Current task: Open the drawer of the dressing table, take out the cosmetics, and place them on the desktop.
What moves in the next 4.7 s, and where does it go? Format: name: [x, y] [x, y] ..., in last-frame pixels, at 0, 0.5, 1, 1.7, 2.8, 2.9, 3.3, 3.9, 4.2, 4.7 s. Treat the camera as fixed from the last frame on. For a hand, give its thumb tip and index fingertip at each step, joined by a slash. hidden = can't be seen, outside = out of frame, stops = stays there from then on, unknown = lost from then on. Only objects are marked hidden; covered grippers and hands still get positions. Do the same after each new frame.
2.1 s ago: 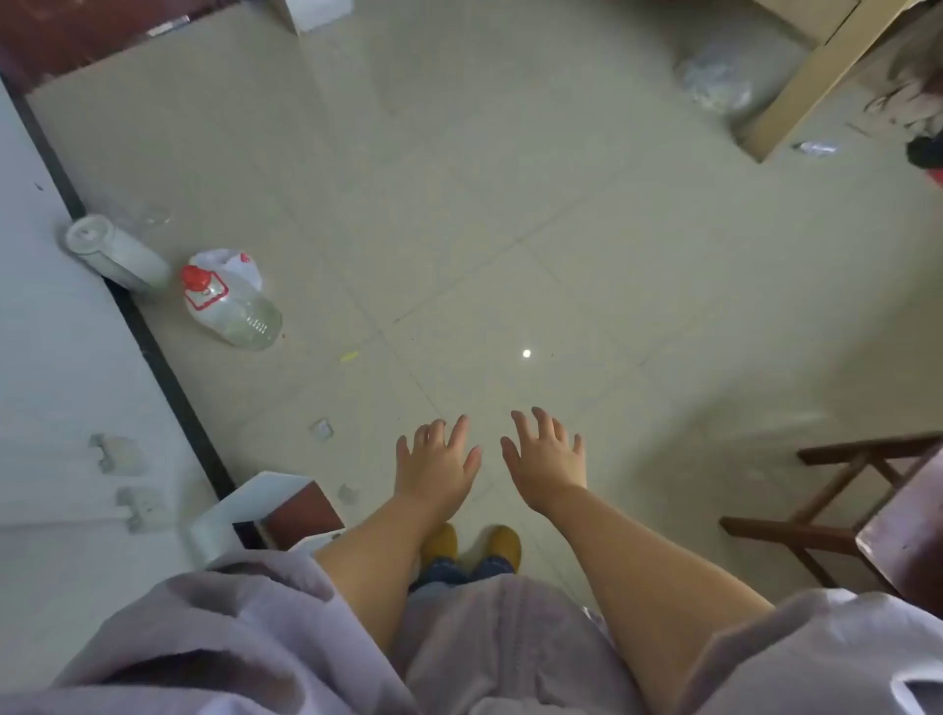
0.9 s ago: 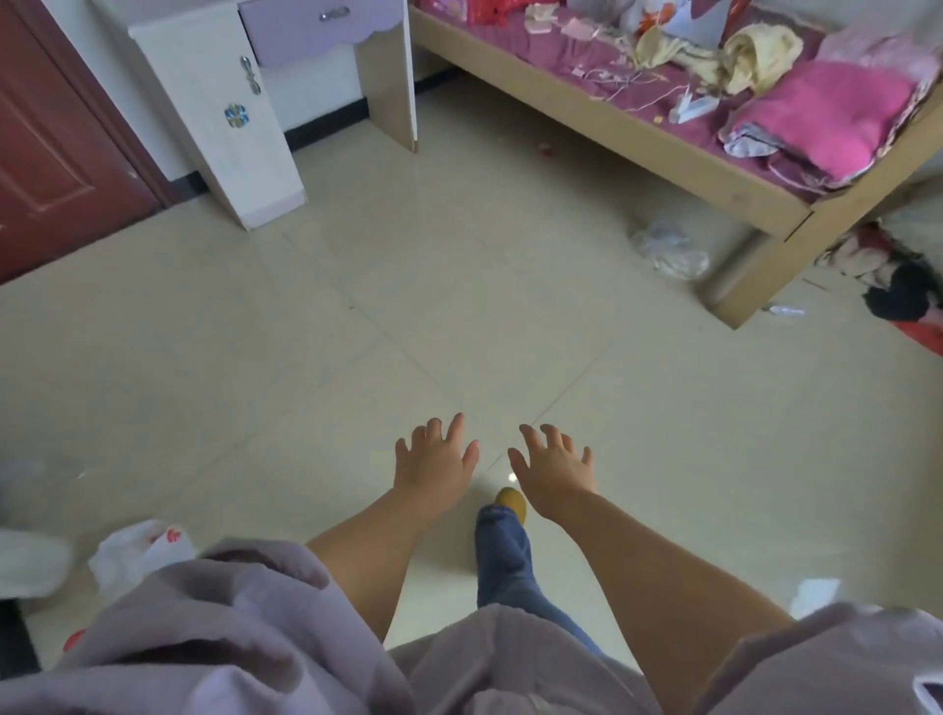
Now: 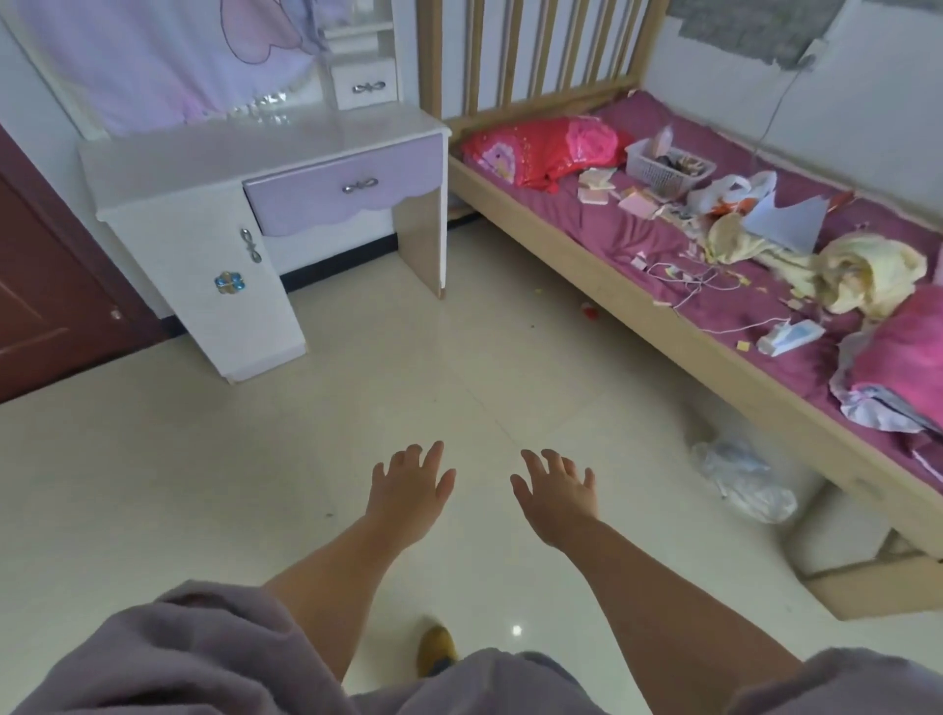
lilac-fronted drawer: [348, 187] [348, 187] [348, 187] [358, 184] [372, 196] stops
left hand: [449, 470]/[438, 439] [441, 281]/[425, 276] [388, 216]/[379, 223] [346, 184]/[348, 201] unknown
right hand: [518, 474]/[525, 448] [489, 283]/[491, 275] [421, 210]/[427, 217] [373, 181]/[377, 194] [400, 218]/[397, 216] [400, 220]/[395, 215] unknown

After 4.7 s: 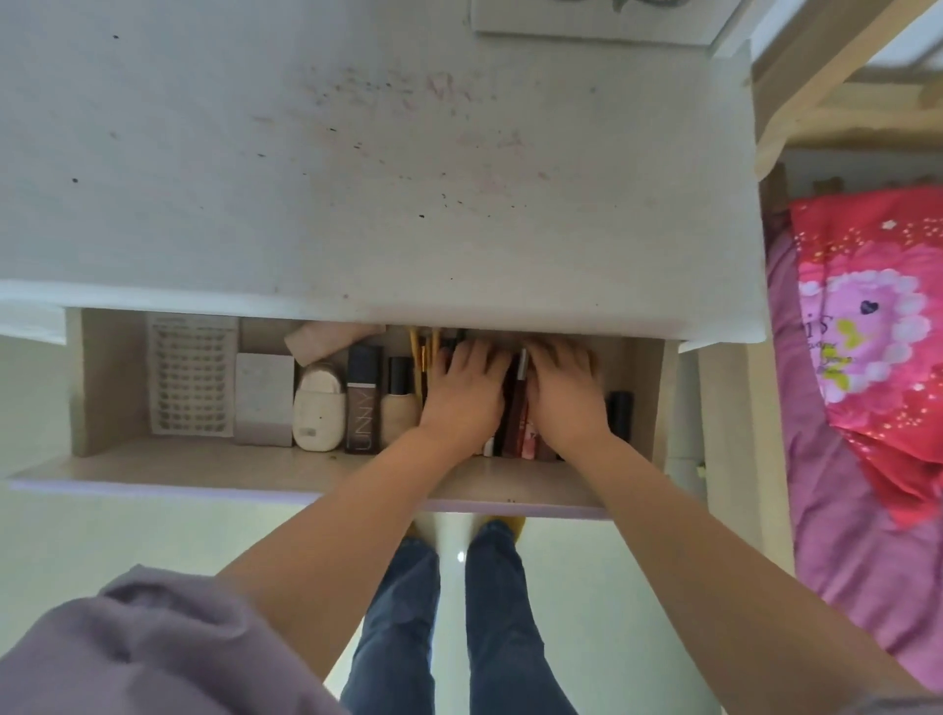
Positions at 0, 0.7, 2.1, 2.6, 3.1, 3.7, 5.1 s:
black eyeliner pen: [507, 401] [480, 207] [507, 144] stops
maroon lip gloss with silver cap: [517, 404] [544, 210] [524, 146] stops
white and silver makeup pen: [492, 408] [492, 408] [503, 374] [448, 145] [497, 134] stops
red lip pencil: [524, 402] [524, 402] [528, 377] [556, 155] [540, 149] stops
slim peach tube with brown cap: [479, 423] [479, 423] [479, 423] [479, 423] [479, 423] [482, 419] [483, 141]
pink patterned lip tube: [529, 436] [529, 436] [529, 436] [529, 436] [529, 436] [528, 424] [559, 159]
left hand: [491, 384]/[498, 356] [470, 124]/[484, 118] [507, 371]/[495, 376] [445, 94]/[440, 110] [467, 119]/[466, 140] [470, 392]/[475, 356] [468, 303]/[474, 313]
right hand: [536, 376]/[529, 347] [548, 108]/[552, 107] [520, 366]/[527, 371] [557, 100]/[558, 104] [557, 129]/[557, 137] [541, 400]/[541, 391] [560, 320]/[547, 326]

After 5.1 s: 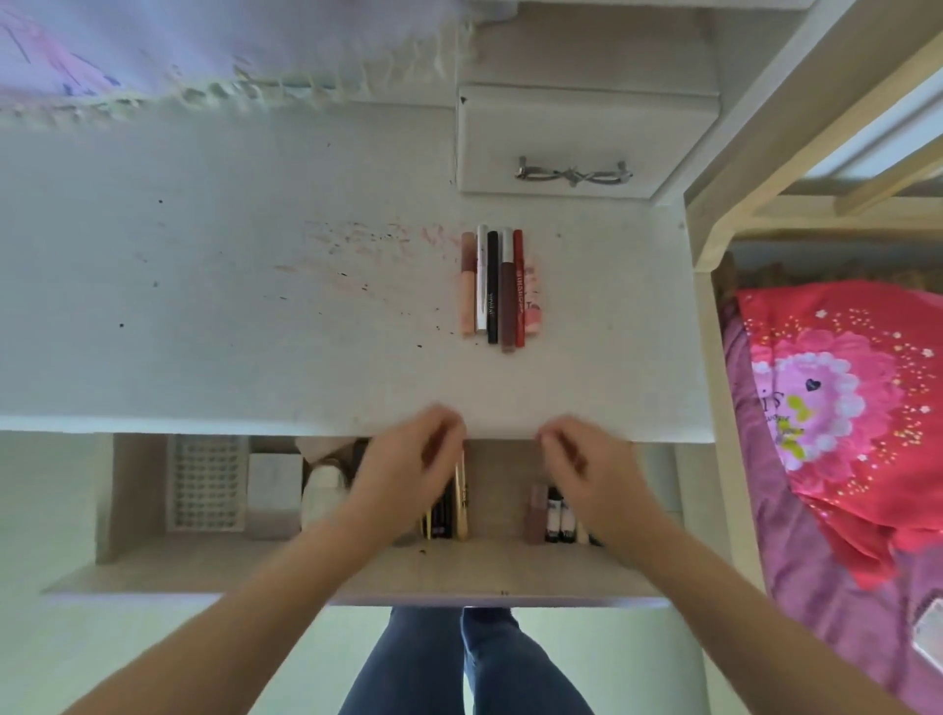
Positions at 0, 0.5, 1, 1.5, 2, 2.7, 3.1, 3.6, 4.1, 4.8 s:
gold mascara tube: [460, 498] [466, 497] [436, 371] [451, 286] stops
dusty pink lip gloss: [535, 515] [534, 513] [570, 362] [556, 285] stops
long black eyebrow pencil: [449, 484] [449, 484] [449, 484] [449, 484] [449, 484] [477, 454] [415, 385] [440, 285] stops
small pale pink tube with black ends: [553, 516] [553, 516] [553, 516] [553, 516] [551, 516] [542, 516] [602, 391] [574, 288] stops
black makeup pencil: [445, 489] [445, 489] [445, 489] [445, 489] [445, 489] [445, 489] [445, 489] [445, 489] [464, 467] [438, 465]
small pale pink tube with black ends: [567, 520] [567, 520] [567, 520] [567, 520] [567, 520] [567, 520] [567, 520] [567, 520] [561, 524] [551, 530]
left hand: [461, 431]/[466, 436] [468, 468]/[456, 436] [430, 317]/[431, 298] [446, 232]/[435, 222] [453, 490]/[448, 453] [472, 449]/[469, 433] [417, 373]/[427, 351] [432, 252]/[430, 240] [467, 474]/[457, 457] [443, 455]/[446, 455]
right hand: [539, 438]/[528, 442] [535, 492]/[533, 471] [574, 320]/[576, 317] [572, 251]/[571, 240] [554, 501]/[546, 480] [531, 519]/[524, 493] [611, 361]/[593, 349] [576, 257]/[578, 246] [571, 514]/[562, 493] [542, 513]/[540, 497]

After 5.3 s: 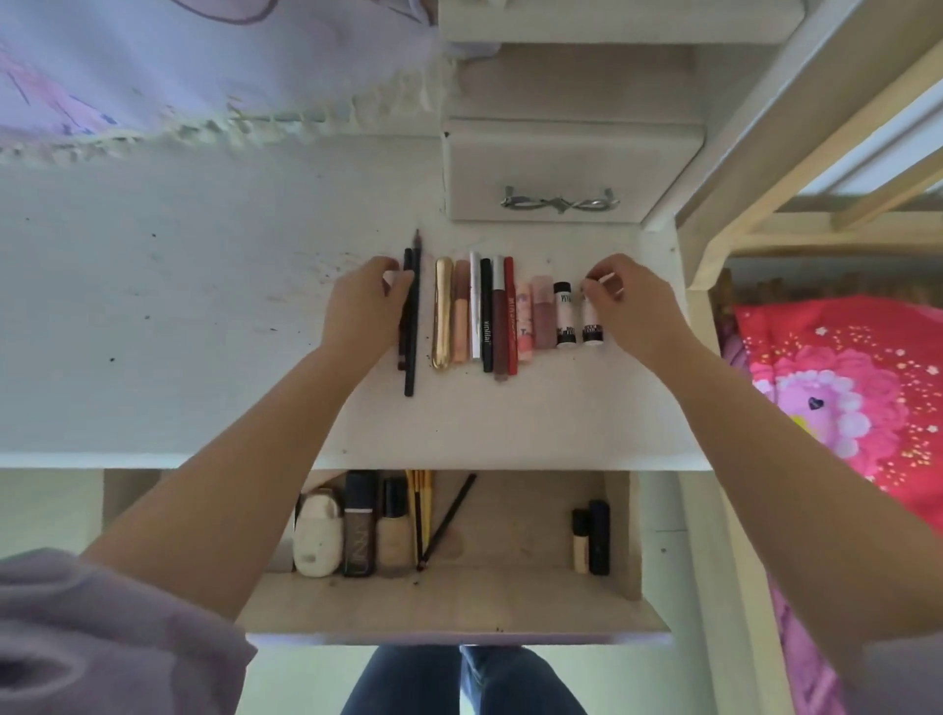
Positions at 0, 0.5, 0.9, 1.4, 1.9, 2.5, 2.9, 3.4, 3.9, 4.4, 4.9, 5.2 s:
thin dark makeup pencil: [449, 516] [454, 507] [465, 487] [375, 357] [413, 316] [417, 307] stops
beige concealer with black cap: [581, 541] [578, 549] [580, 545] [552, 527] [599, 311] stops
yellow brush with dark bristles: [427, 509] [427, 509] [427, 509] [427, 509] [427, 509] [426, 485] [423, 475] [368, 517] [405, 302] [424, 297] stops
navy lipstick case: [600, 537] [600, 537] [600, 537] [600, 537] [600, 537] [593, 557] [598, 553] [632, 466] [620, 307] stops
large yellow brush with tan bristles: [411, 506] [411, 506] [411, 506] [411, 506] [411, 506] [411, 506] [411, 506] [411, 506] [411, 506] [411, 506] [412, 525] [413, 536]
thin yellow brush: hidden hidden hidden hidden hidden hidden [443, 524] [443, 524] [443, 524] [440, 519] [480, 485] [489, 518]
left hand: [407, 267]/[401, 259] [446, 522]/[449, 514] [448, 503]/[452, 482] [376, 344]/[376, 333] [413, 286]/[409, 281] [427, 510]/[416, 495] [431, 499]/[426, 499] [379, 527]/[383, 540] [403, 289]/[390, 320] [400, 517]/[406, 508] [402, 469]/[404, 477] [408, 500]/[410, 507]
right hand: [587, 279]/[588, 278] [582, 532]/[570, 513] [584, 533]/[578, 515] [548, 497]/[550, 483] [601, 270]/[602, 271] [624, 571]/[611, 531] [614, 541]/[599, 506] [648, 415]/[628, 416] [630, 260]/[615, 271] [436, 526]/[438, 537] [490, 500]/[490, 488] [485, 540]/[488, 534]

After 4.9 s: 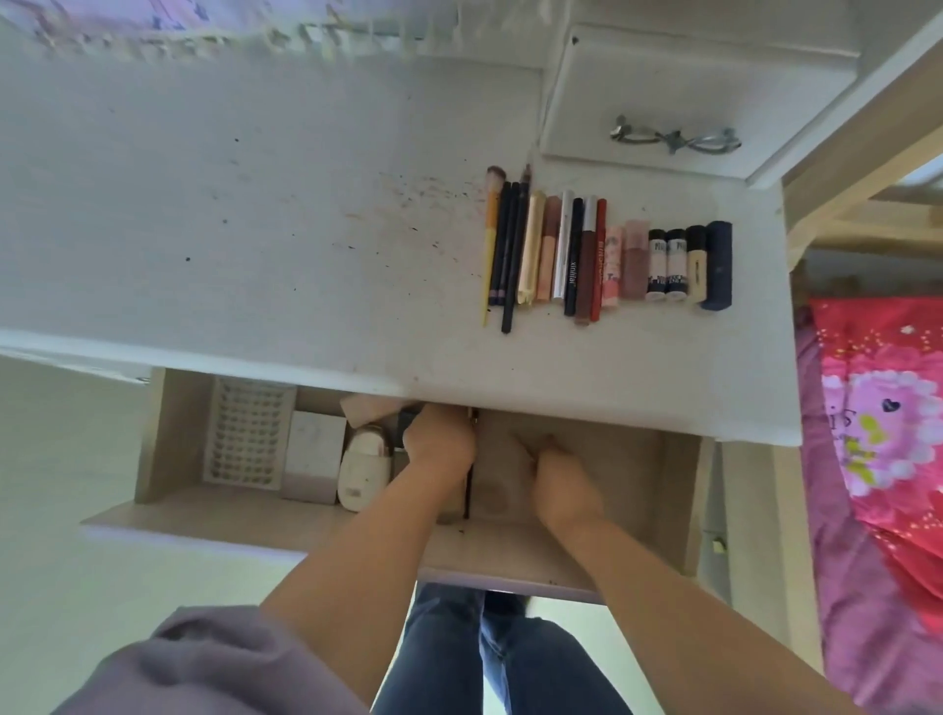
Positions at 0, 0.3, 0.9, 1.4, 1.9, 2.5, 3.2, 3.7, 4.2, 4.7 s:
large yellow brush with tan bristles: [479, 467] [474, 478] [431, 240] [474, 233] stops
thin yellow brush: [526, 447] [544, 476] [472, 239] stops
black-handled brush with gold ferrule: [470, 469] [470, 469] [470, 469] [470, 469] [536, 457] [485, 317] [429, 231] [418, 236] stops
beige foundation bottle with round black cap: [452, 501] [452, 501] [452, 501] [452, 501] [468, 466] [349, 288] [474, 72] [469, 81] stops
white oval bottle: [364, 469] [364, 469] [364, 469] [364, 469] [364, 469] [364, 469] [364, 469] [369, 470] [398, 478] [293, 204]
square brown foundation bottle: [405, 439] [405, 439] [405, 439] [405, 439] [405, 439] [405, 439] [405, 439] [408, 463] [428, 471] [411, 168]
left hand: [453, 418]/[452, 427] [467, 443]/[468, 450] [429, 205]/[423, 218] [413, 445]/[416, 458] [454, 481]/[447, 446] [375, 327]/[365, 280] [493, 108]/[482, 82] [353, 473]/[358, 445] [398, 468]/[387, 439] [297, 235]/[289, 195]
right hand: [539, 461]/[538, 450] [544, 492]/[547, 487] [464, 209]/[482, 192] [458, 460]/[460, 452] [534, 458]/[545, 450] [474, 308]/[482, 283] [432, 204]/[438, 214] [412, 449]/[437, 443] [423, 442]/[440, 438] [404, 169]/[424, 131]

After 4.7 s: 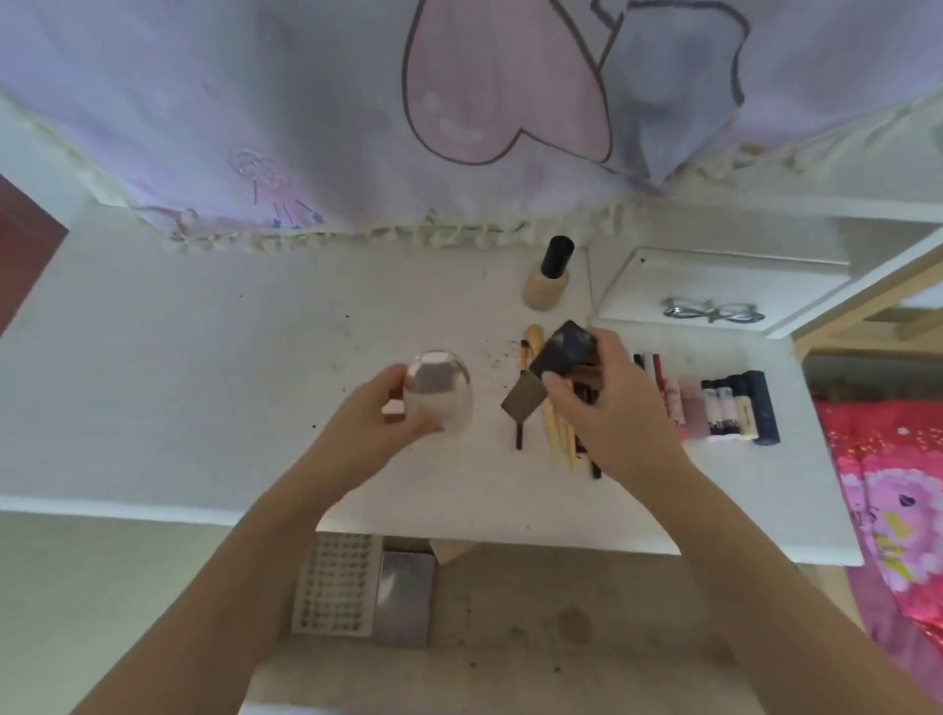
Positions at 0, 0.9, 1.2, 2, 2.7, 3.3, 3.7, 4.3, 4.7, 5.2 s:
white oval bottle: [438, 392] [473, 266] stops
square brown foundation bottle: [547, 372] [515, 276] stops
silver rectangular compact: [404, 599] [404, 599] [415, 595] [414, 563] [445, 391] [435, 396] stops
flat peach cosmetic pack: [452, 550] [452, 550] [448, 542] [547, 597] [442, 334] [457, 336] stops
false eyelash tray: [337, 584] [337, 584] [337, 584] [337, 584] [337, 584] [344, 574] [345, 586] [340, 325] [361, 271] [347, 282]
left hand: [442, 418]/[437, 387] [363, 551]/[378, 549] [403, 583]/[408, 526] [395, 524]/[399, 526] [402, 380]/[407, 384] [328, 578]/[318, 530] [328, 586]/[311, 553] [294, 335]/[293, 308] [323, 304]/[334, 287] [325, 444]/[342, 415]
right hand: [542, 373]/[558, 346] [475, 629]/[455, 604] [462, 560]/[434, 518] [519, 599]/[511, 531] [444, 324]/[434, 301] [387, 580]/[382, 576] [363, 577]/[360, 582] [375, 339]/[383, 307] [386, 308]/[400, 289] [481, 458]/[459, 451]

